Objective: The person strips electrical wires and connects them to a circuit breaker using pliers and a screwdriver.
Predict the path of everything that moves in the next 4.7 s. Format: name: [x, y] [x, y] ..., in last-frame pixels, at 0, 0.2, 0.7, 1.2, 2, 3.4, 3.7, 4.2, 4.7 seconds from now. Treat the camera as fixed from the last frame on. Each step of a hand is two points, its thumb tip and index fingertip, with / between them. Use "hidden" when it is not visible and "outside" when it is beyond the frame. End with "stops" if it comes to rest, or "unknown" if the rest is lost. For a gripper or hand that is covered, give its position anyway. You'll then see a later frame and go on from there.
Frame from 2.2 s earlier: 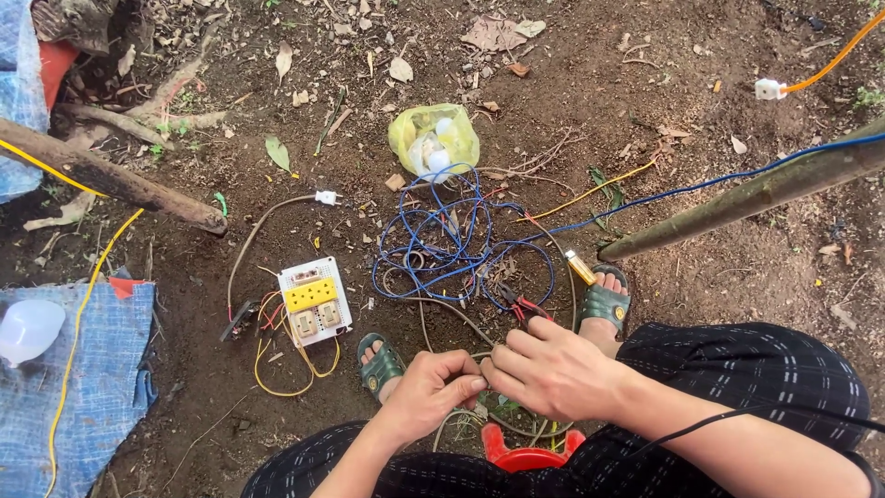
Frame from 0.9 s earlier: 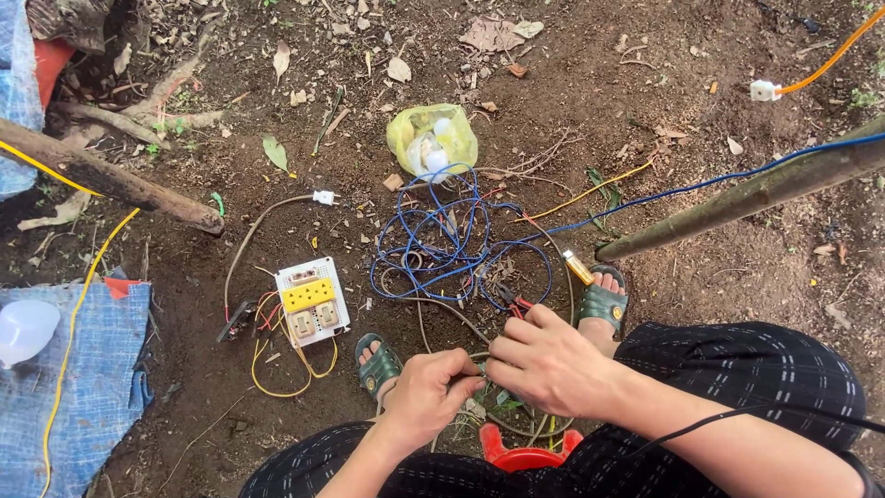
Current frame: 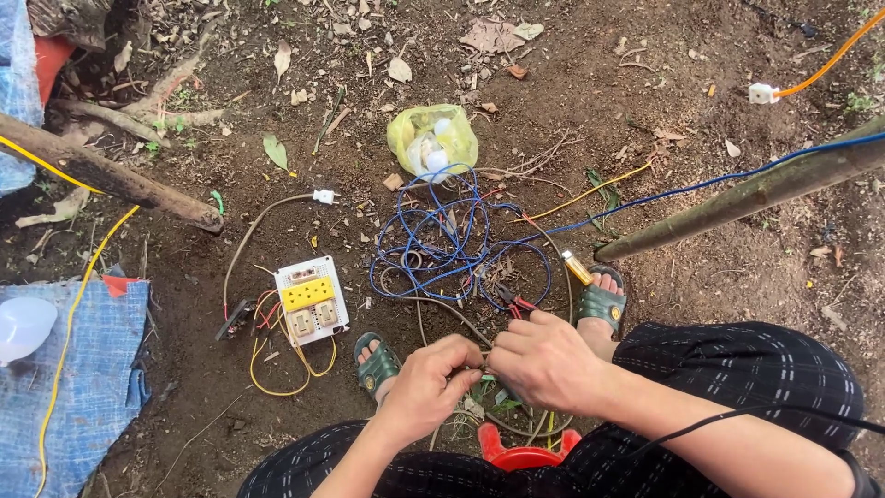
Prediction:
left hand: [472, 378]/[474, 370] [476, 372]/[473, 369] [475, 370]/[477, 372] [477, 363]/[477, 361] [480, 371]/[480, 366] [464, 361]/[466, 358] [471, 372]/[472, 365] [464, 362]/[469, 343] [467, 367]/[469, 357]
right hand: [495, 366]/[508, 364] [498, 368]/[505, 379] [511, 366]/[490, 343] [502, 354]/[511, 371] [501, 361]/[513, 382] [489, 366]/[484, 334] [484, 365]/[500, 370] [491, 350]/[481, 327] [486, 353]/[486, 347]

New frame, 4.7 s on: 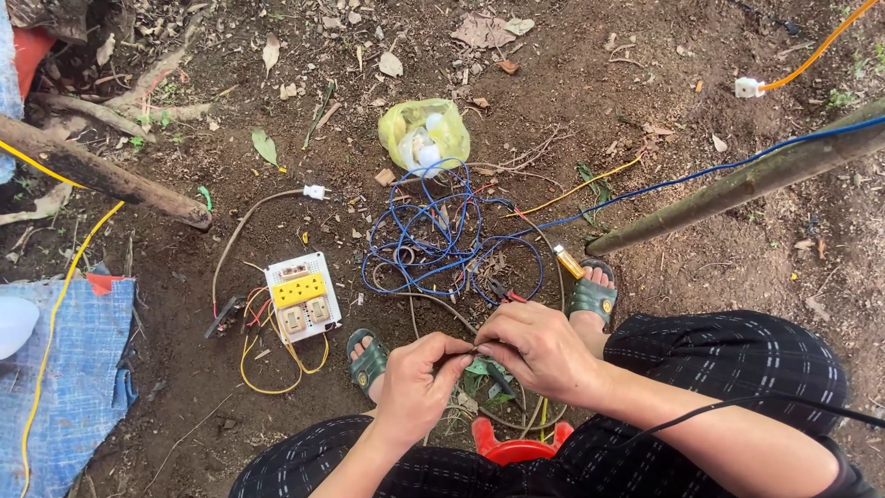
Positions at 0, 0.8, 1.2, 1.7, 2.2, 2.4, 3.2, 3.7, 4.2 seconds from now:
grey sheathed cable with red inner wire: [476, 351] [473, 348] [459, 341] [463, 311] [451, 286] stops
left hand: [465, 364]/[467, 354] [463, 352]/[478, 345] [452, 347]/[466, 353] [458, 322]/[465, 326] [448, 302]/[457, 297] [448, 292]/[458, 281] [444, 294]/[455, 302] [434, 289]/[443, 288] [439, 293]/[450, 289]
right hand: [485, 349]/[484, 343] [480, 351]/[491, 352] [510, 302]/[513, 320] [474, 316]/[472, 315] [465, 282]/[464, 275] [455, 274]/[453, 275] [462, 267]/[454, 276] [459, 280]/[446, 279] [459, 282]/[450, 276]

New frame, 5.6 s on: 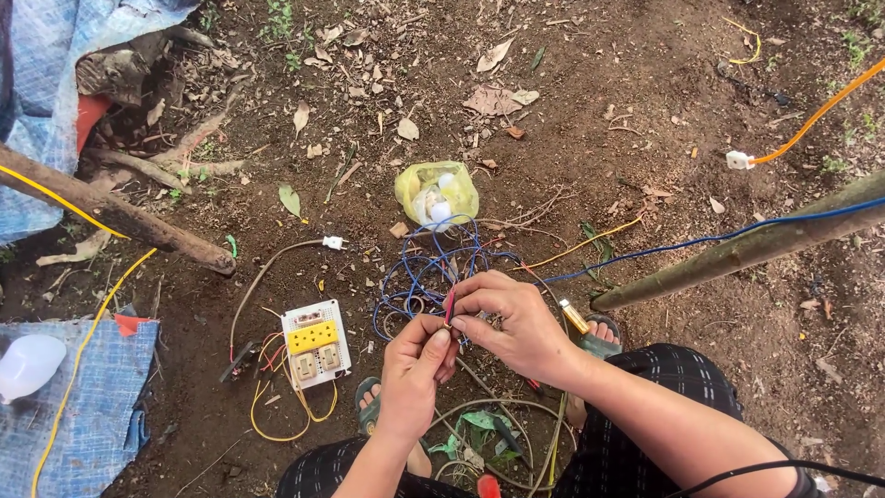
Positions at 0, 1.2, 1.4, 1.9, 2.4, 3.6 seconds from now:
grey sheathed cable with red inner wire: [448, 324] [431, 315] [435, 315] [447, 326] [435, 314] [417, 313]
left hand: [445, 336]/[452, 334] [431, 327]/[435, 324] [437, 329]/[437, 328] [463, 342]/[467, 344] [436, 324]/[437, 326] [422, 320]/[417, 322]
right hand: [460, 325]/[455, 318] [461, 312]/[449, 292] [467, 299]/[455, 283] [454, 321]/[463, 326] [451, 312]/[450, 314] [456, 332]/[450, 315]

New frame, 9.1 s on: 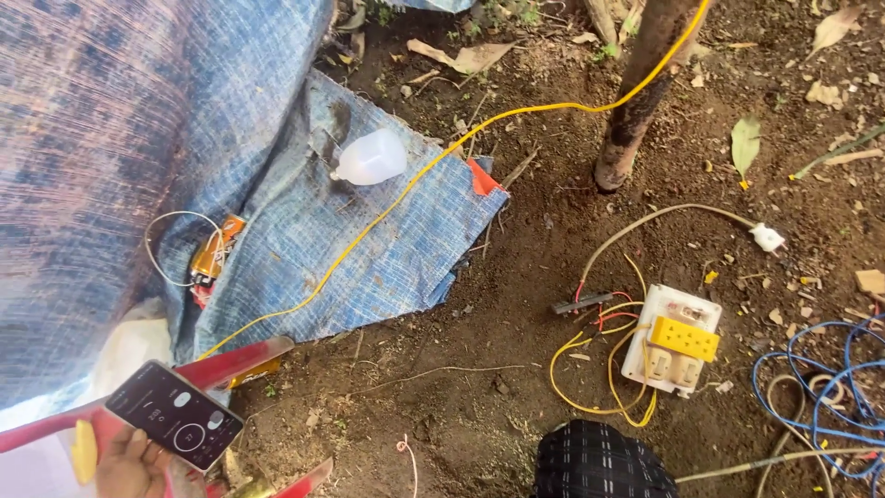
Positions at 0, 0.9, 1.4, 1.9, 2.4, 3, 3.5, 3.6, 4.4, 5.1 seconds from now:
grey sheathed cable with red inner wire: [754, 463] [754, 463] [754, 463] [754, 463] [839, 438] hidden hidden hidden hidden outside

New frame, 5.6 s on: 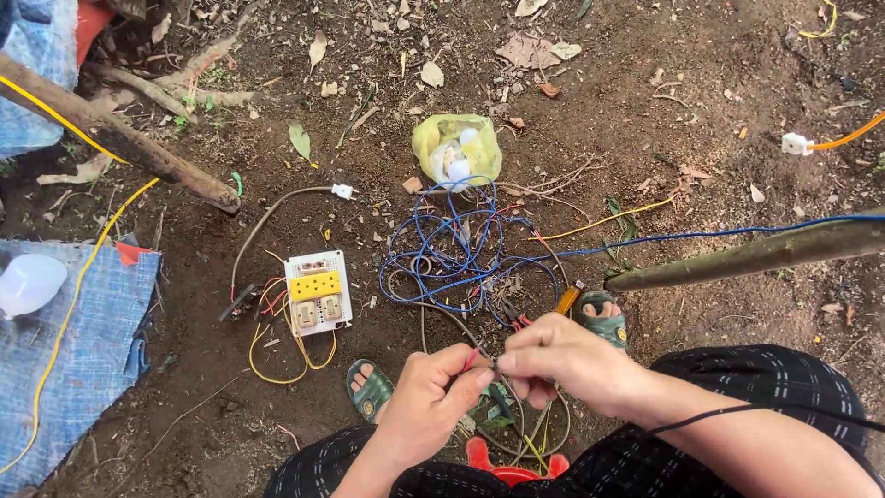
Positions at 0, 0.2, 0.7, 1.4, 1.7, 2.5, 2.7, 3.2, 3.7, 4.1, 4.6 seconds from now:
grey sheathed cable with red inner wire: [487, 362] [474, 350] [519, 360] [513, 346] [517, 344] [495, 319] [498, 335] [540, 330] [565, 333] [570, 337] [614, 288]
black circuit breaker with short plug cord: [239, 303] [239, 303] [239, 303] [239, 303] [239, 303] [239, 303] [239, 303] [239, 303] [239, 303] [255, 303] [152, 278]
left hand: [484, 378]/[483, 389] [481, 356]/[488, 369] [516, 371]/[521, 368] [506, 363]/[507, 371] [514, 368]/[512, 375] [482, 331]/[490, 332] [481, 330]/[489, 330] [269, 328]/[264, 303] [261, 324]/[252, 306] [250, 331]/[245, 322] [137, 293]/[149, 272]
right hand: [505, 363]/[522, 394] [529, 311]/[527, 307] [524, 365]/[533, 353] [518, 352]/[507, 321] [518, 354]/[517, 338] [515, 330]/[484, 313] [488, 370]/[484, 356] [528, 334]/[516, 340] [550, 313]/[540, 319] [560, 316]/[549, 323] [636, 248]/[612, 270]

